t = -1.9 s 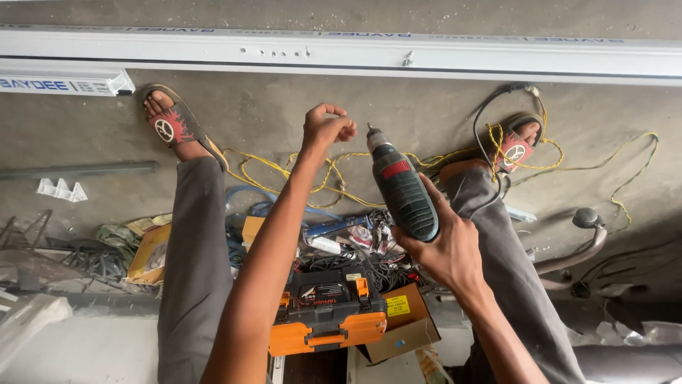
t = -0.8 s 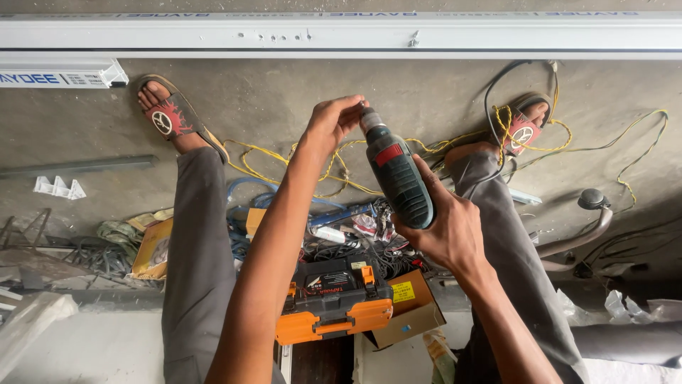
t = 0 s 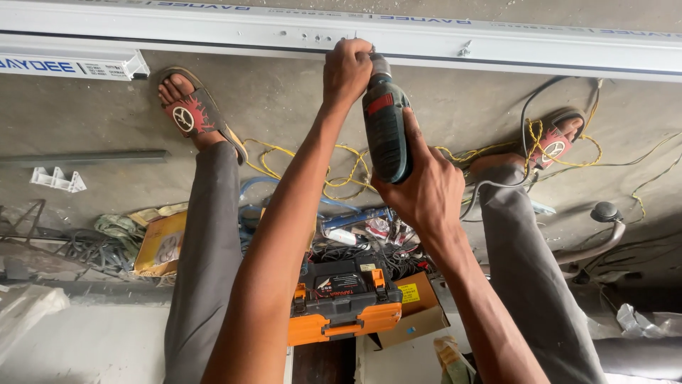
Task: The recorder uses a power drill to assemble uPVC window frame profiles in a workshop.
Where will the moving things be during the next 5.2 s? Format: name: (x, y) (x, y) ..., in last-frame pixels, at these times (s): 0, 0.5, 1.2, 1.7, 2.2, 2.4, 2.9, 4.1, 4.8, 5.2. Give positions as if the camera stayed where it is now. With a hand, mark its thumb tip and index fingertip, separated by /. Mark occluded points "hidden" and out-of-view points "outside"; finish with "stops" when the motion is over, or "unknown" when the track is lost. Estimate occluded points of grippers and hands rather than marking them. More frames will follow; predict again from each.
teal corded power drill: (386, 128) (380, 122) (374, 125) (366, 129) (368, 127) (366, 121) (363, 115) (361, 94) (374, 79) (471, 201)
small metal screw: (377, 70) (373, 48) (358, 52) (358, 57) (357, 59) (355, 52) (352, 38) (352, 39) (378, 45) (393, 48)
left hand: (363, 52)/(369, 48) (361, 51)/(368, 44) (376, 88)/(389, 102) (360, 87)/(376, 104) (360, 84)/(372, 98) (356, 81)/(373, 97) (352, 77)/(370, 95) (352, 49)/(370, 65) (361, 42)/(368, 58) (434, 54)/(423, 60)
right hand: (380, 173)/(412, 107) (373, 169)/(404, 101) (366, 157)/(385, 100) (363, 157)/(372, 101) (363, 154)/(369, 97) (360, 152)/(366, 94) (367, 142)/(358, 87) (359, 125)/(349, 57) (377, 138)/(393, 65) (468, 246)/(496, 183)

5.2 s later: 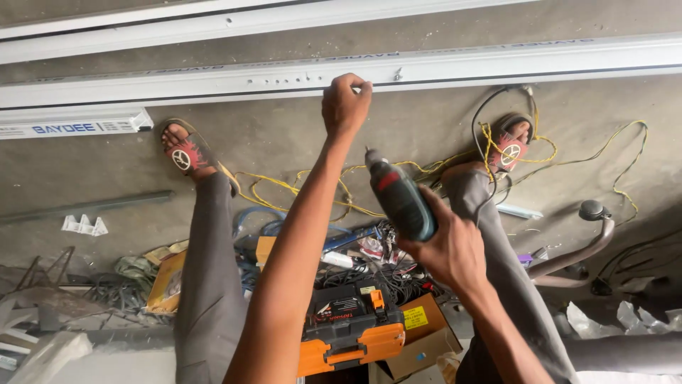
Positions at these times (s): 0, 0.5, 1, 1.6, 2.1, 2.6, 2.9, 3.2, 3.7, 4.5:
teal corded power drill: (401, 198) (414, 212) (416, 195) (397, 191) (389, 189) (375, 173) (364, 152) (358, 149) stops
small metal screw: hidden hidden (366, 86) (359, 125) (355, 125) (350, 112) (342, 86) (341, 86) (342, 88) (345, 83)
left hand: (368, 79)/(362, 86) (398, 63)/(392, 64) (375, 89)/(367, 86) (353, 119)/(358, 115) (352, 117)/(353, 117) (345, 107)/(346, 109) (336, 86)/(340, 82) (336, 92)/(342, 83) (334, 94)/(340, 85) (366, 120)/(368, 131)
right hand: (401, 240)/(423, 182) (413, 259)/(433, 190) (419, 240)/(437, 181) (400, 234)/(420, 171) (394, 232)/(413, 170) (379, 217)/(398, 154) (363, 194)/(385, 131) (361, 194)/(381, 130) (357, 188)/(378, 128) (350, 175)/(371, 130)

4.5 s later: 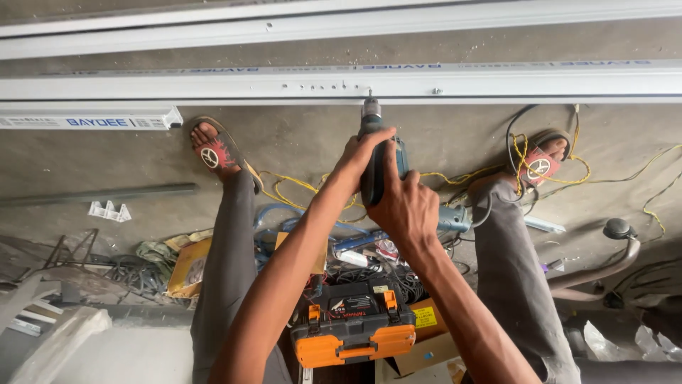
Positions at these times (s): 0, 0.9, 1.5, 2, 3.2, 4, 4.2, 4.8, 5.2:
teal corded power drill: (378, 158) (374, 164) (374, 160) (374, 160) (367, 168) (392, 161) (378, 185) (423, 184) (431, 178)
small metal screw: (370, 92) (363, 92) (363, 86) (366, 87) (382, 102) (349, 88) stops
small bunch of spare screws: (436, 91) (436, 91) (436, 91) (436, 91) (436, 91) (436, 91) (436, 91) (405, 140) (385, 172)
left hand: (389, 130)/(389, 139) (379, 126)/(381, 137) (378, 124)/(381, 133) (377, 121)/(382, 135) (371, 126)/(378, 142) (378, 102)/(363, 121) (373, 81)/(358, 82) (399, 53)/(401, 55) (389, 59)/(392, 57)
right hand: (370, 188)/(395, 142) (370, 187)/(385, 141) (369, 185)/(382, 140) (368, 185)/(381, 139) (362, 197)/(385, 147) (384, 191)/(403, 135) (382, 223)/(397, 158) (418, 221)/(438, 160) (425, 223)/(452, 160)

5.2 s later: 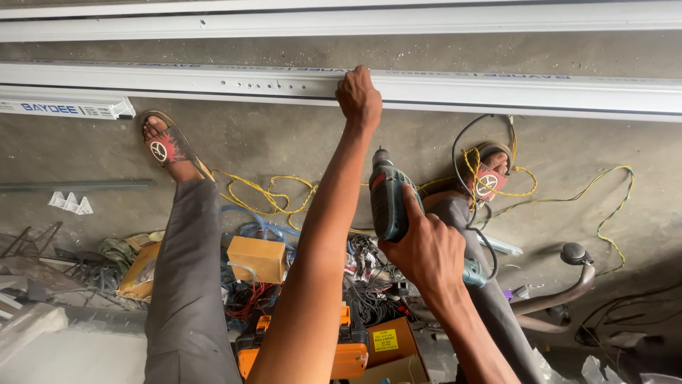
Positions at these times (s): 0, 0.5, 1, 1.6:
teal corded power drill: (391, 199) (380, 232) (265, 271) (309, 255)
small bunch of spare screws: (351, 189) (326, 227) hidden hidden
left hand: (363, 86)/(365, 85) (330, 216)/(335, 215) (214, 303)/(224, 304) (211, 280)/(220, 275)
right hand: (385, 242)/(411, 183) (380, 270)/(401, 214) (267, 303)/(285, 252) (296, 281)/(333, 244)

